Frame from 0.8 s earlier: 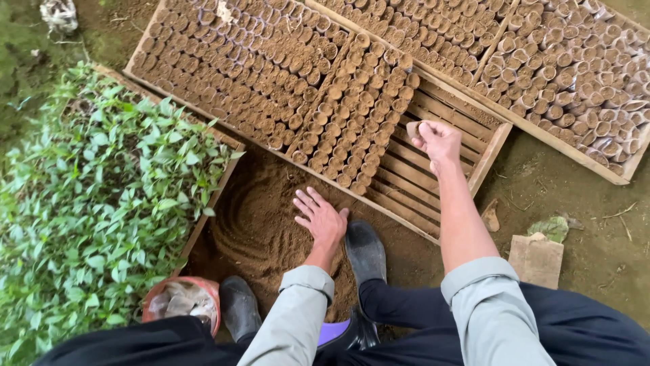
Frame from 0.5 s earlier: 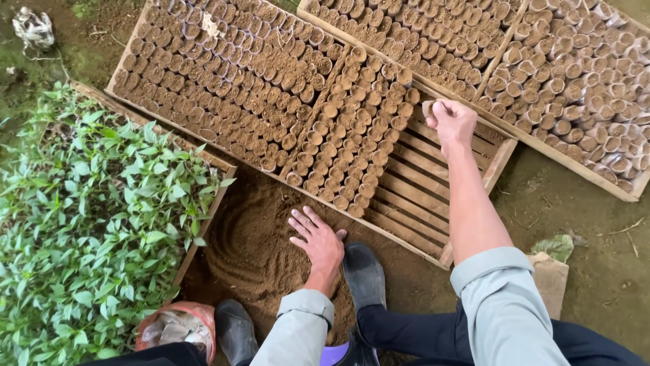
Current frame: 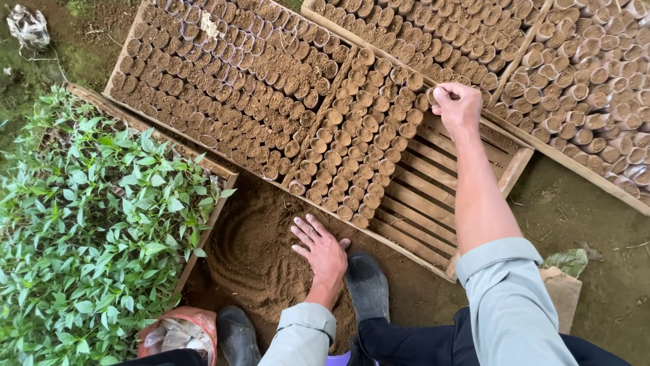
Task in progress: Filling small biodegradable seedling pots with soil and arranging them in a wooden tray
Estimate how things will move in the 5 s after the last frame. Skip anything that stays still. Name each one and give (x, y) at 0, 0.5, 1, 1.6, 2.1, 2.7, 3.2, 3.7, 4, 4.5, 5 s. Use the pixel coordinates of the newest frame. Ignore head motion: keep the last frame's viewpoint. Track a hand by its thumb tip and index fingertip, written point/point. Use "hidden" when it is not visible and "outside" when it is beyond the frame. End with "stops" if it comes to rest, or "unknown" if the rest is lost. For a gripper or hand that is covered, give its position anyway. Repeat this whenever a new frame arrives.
left hand: (349, 241)/(309, 215) (352, 241)/(311, 215) (353, 242)/(312, 215) (348, 241)/(307, 216) (226, 276)/(243, 255) (200, 330)/(244, 302) (247, 307)/(235, 280) (242, 293)/(256, 276) (134, 350)/(173, 292) (223, 308)/(249, 274) (212, 286)/(231, 258)
right hand: (437, 89)/(438, 85) (430, 84)/(432, 84) (437, 84)/(438, 87) (405, 153)/(395, 156) (243, 260)/(241, 256) (261, 250)/(258, 239) (239, 324)/(215, 313) (221, 357)/(228, 318) (325, 260)/(325, 247) (287, 264)/(272, 263) (299, 256)/(282, 230)

